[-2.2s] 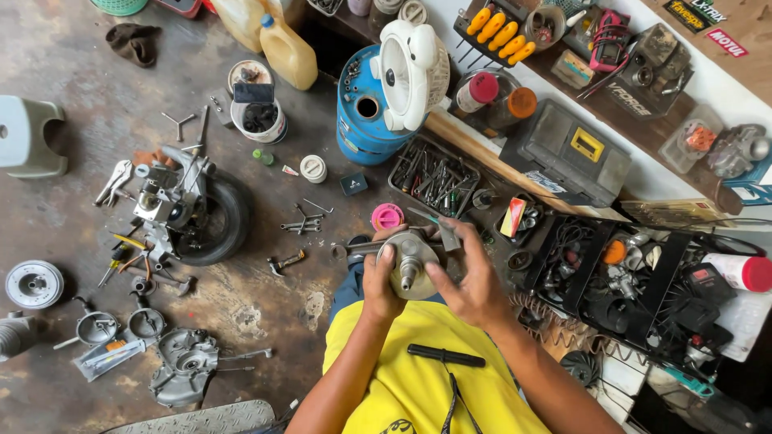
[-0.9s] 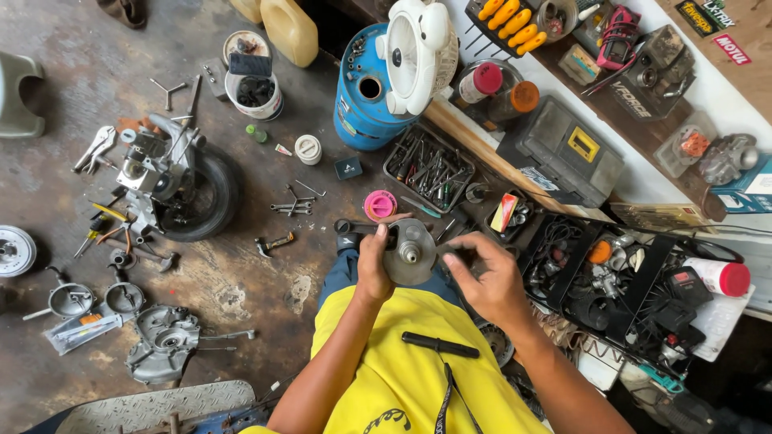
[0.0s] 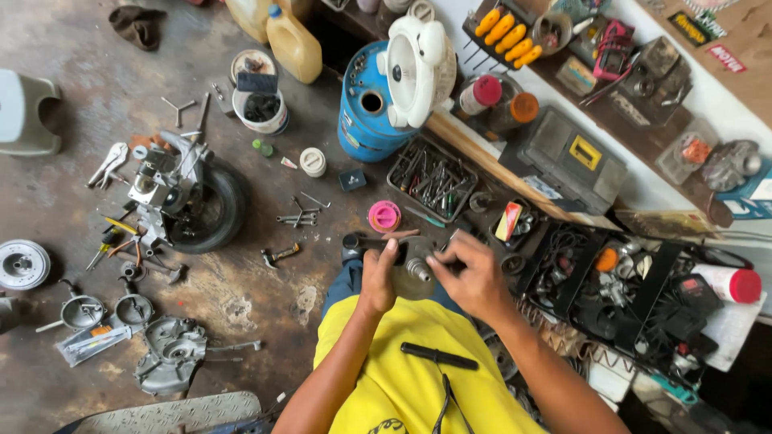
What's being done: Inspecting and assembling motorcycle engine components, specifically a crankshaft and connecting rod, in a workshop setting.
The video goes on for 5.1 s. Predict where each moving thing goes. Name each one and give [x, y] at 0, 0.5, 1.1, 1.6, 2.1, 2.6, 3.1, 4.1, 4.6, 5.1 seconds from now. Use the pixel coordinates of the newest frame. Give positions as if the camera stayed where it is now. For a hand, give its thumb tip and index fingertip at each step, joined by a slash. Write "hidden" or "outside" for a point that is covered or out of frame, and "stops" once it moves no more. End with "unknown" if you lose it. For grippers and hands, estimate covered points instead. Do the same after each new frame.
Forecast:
steel crankshaft with connecting rod: [411, 266] [403, 260] [399, 242] [406, 245] [404, 250] [406, 259] [410, 267] [444, 241] stops
small dark piece of sandpaper: [451, 264] [459, 248] [439, 281] [468, 259] [475, 249] [472, 270] [474, 282] [487, 221] [488, 222] [497, 210]
left hand: [394, 241]/[415, 233] [374, 232]/[404, 223] [359, 222]/[388, 210] [369, 222]/[400, 208] [364, 222]/[406, 212] [381, 226]/[416, 218] [394, 231]/[420, 231] [441, 268]/[425, 204] [433, 253]/[424, 205] [461, 296]/[426, 202]
right hand: [428, 262]/[445, 264] [450, 263]/[428, 228] [433, 308]/[399, 296] [458, 262]/[455, 249] [469, 253]/[468, 237] [467, 274]/[469, 261] [469, 288]/[468, 275] [483, 219]/[483, 211] [482, 221]/[485, 211] [484, 213]/[488, 204]

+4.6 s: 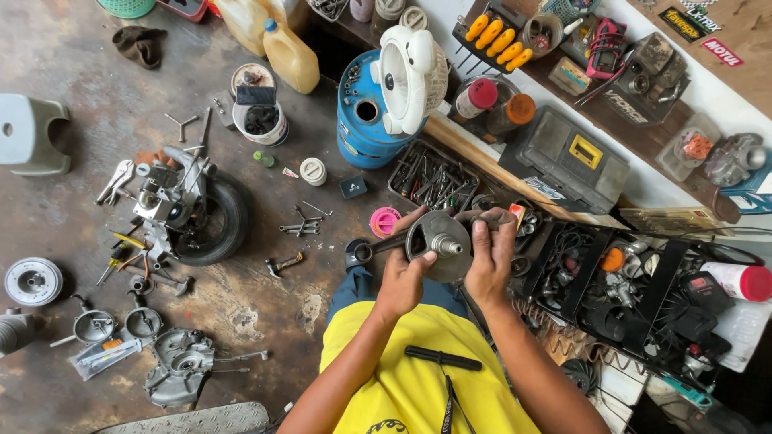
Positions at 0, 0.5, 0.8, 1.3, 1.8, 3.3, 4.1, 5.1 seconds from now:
steel crankshaft with connecting rod: [439, 246] [443, 246] [442, 248] [434, 252] [428, 251] [431, 254] [429, 254] [423, 251]
small dark piece of sandpaper: [486, 223] [493, 212] [496, 207] [475, 284] [464, 277] [457, 279] [447, 274] [457, 273]
left hand: [431, 256]/[422, 208] [459, 298]/[422, 206] [446, 284]/[414, 208] [464, 294]/[412, 210] [458, 280]/[406, 214] [460, 283]/[412, 219] [458, 283]/[409, 219] [450, 274]/[402, 215]
right hand: [480, 222]/[483, 212] [480, 215]/[484, 206] [492, 206]/[497, 196] [465, 272]/[482, 254] [455, 286]/[447, 266] [454, 289]/[441, 274] [449, 284]/[436, 268] [455, 281]/[443, 265]

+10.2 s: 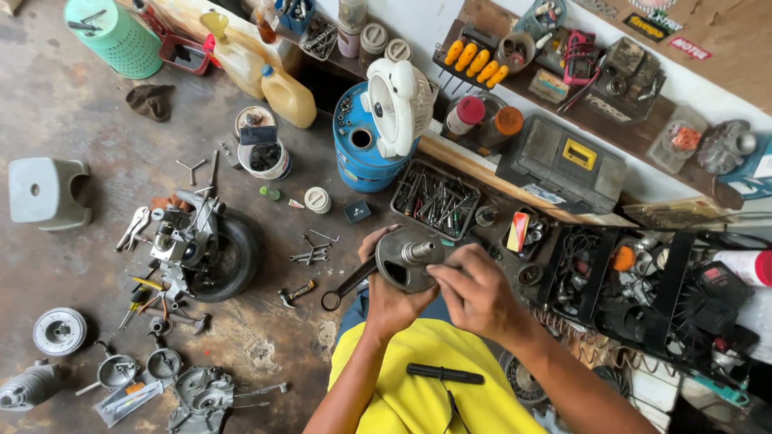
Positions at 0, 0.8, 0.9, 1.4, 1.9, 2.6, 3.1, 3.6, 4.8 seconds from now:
steel crankshaft with connecting rod: [409, 259] [406, 260] [405, 258] [400, 257] [399, 270] [447, 317] [456, 320] [446, 322] [453, 328]
small dark piece of sandpaper: [444, 269] [439, 275] [424, 272] [429, 272] [431, 291] [482, 335] [549, 317] hidden hidden
left hand: [439, 282]/[396, 232] [437, 283]/[402, 236] [437, 282]/[389, 230] [431, 280]/[378, 230] [431, 290]/[391, 248] [484, 332]/[416, 295] [498, 335]/[423, 297] [478, 337]/[416, 300] [484, 345]/[431, 307]
right hand: [438, 277]/[430, 267] [436, 286]/[424, 274] [429, 287]/[416, 274] [430, 285]/[417, 273] [428, 305]/[413, 292] [484, 345]/[475, 340] [540, 334]/[540, 332] [502, 360]/[472, 344] [498, 372]/[470, 366]

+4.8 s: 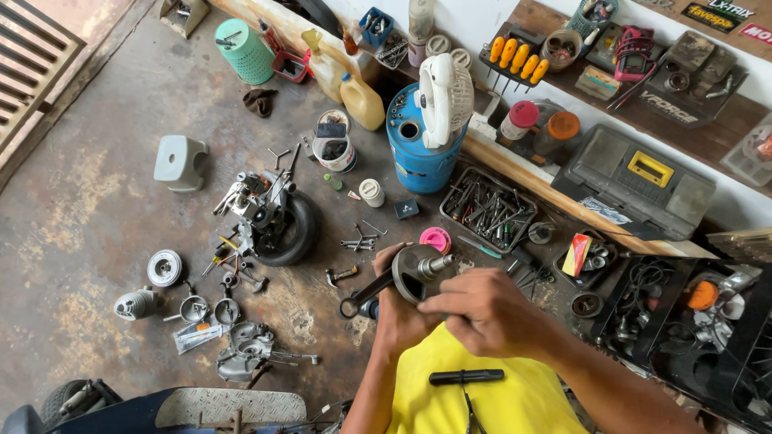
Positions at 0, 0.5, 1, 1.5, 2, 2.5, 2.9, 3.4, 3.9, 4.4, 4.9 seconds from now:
steel crankshaft with connecting rod: [421, 274] [432, 292] [440, 300] [424, 301] [435, 296] [433, 294] [432, 290] [434, 298] [436, 300] [435, 320] [432, 313]
small dark piece of sandpaper: hidden [505, 248] [492, 247] [478, 255] [476, 260] [471, 269] [463, 262] [461, 257] [463, 259] [461, 271] [464, 261]
left hand: [455, 302]/[399, 246] [455, 336]/[420, 251] [451, 349]/[432, 256] [437, 349]/[412, 257] [459, 341]/[422, 251] [457, 336]/[420, 256] [453, 319]/[442, 277] [440, 308]/[439, 283] [445, 312]/[427, 288] [388, 314]/[441, 306] [388, 306]/[447, 296]
right hand: [451, 319]/[419, 300] [504, 252]/[492, 234] [494, 254]/[484, 227] [478, 261]/[468, 237] [479, 263]/[462, 246] [479, 266]/[463, 258] [458, 272]/[452, 255] [449, 265]/[446, 248] [452, 266]/[444, 250] [441, 288]/[441, 266] [463, 264]/[447, 257]

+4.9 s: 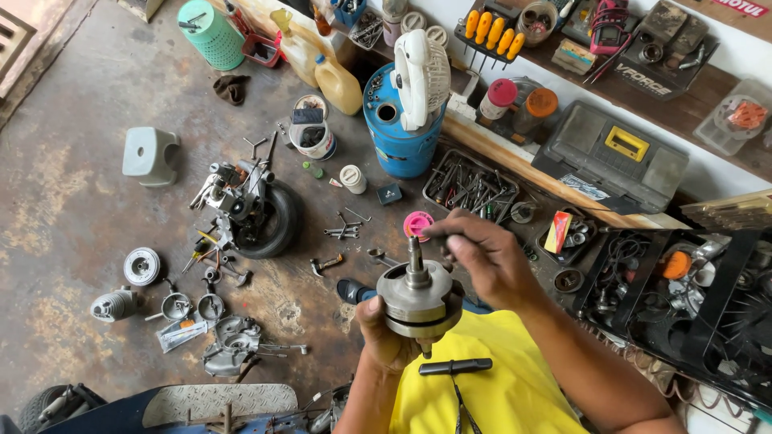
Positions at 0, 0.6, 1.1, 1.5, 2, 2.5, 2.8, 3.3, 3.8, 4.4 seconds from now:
steel crankshaft with connecting rod: [419, 300] [420, 296] [420, 297] [419, 296] [410, 289] [404, 297] [375, 311] [365, 332] [286, 343] [124, 339]
small dark piece of sandpaper: [449, 246] [437, 246] [435, 248] [435, 250] [428, 249] [484, 222] [538, 210] [433, 237] [312, 250] [183, 232]
left hand: [373, 296]/[433, 283] [387, 298]/[430, 285] [404, 308]/[422, 281] [412, 306]/[416, 277] [433, 302]/[399, 268] [404, 304]/[396, 282] [351, 306]/[379, 306] [340, 326]/[371, 323] [260, 345]/[290, 338] [87, 361]/[124, 327]
right hand: [447, 249]/[431, 243] [430, 248]/[430, 237] [430, 248]/[430, 237] [433, 249]/[431, 238] [428, 251]/[425, 239] [468, 228]/[473, 217] [529, 217]/[530, 200] [428, 241]/[425, 232] [310, 260]/[303, 248] [181, 241]/[178, 236]

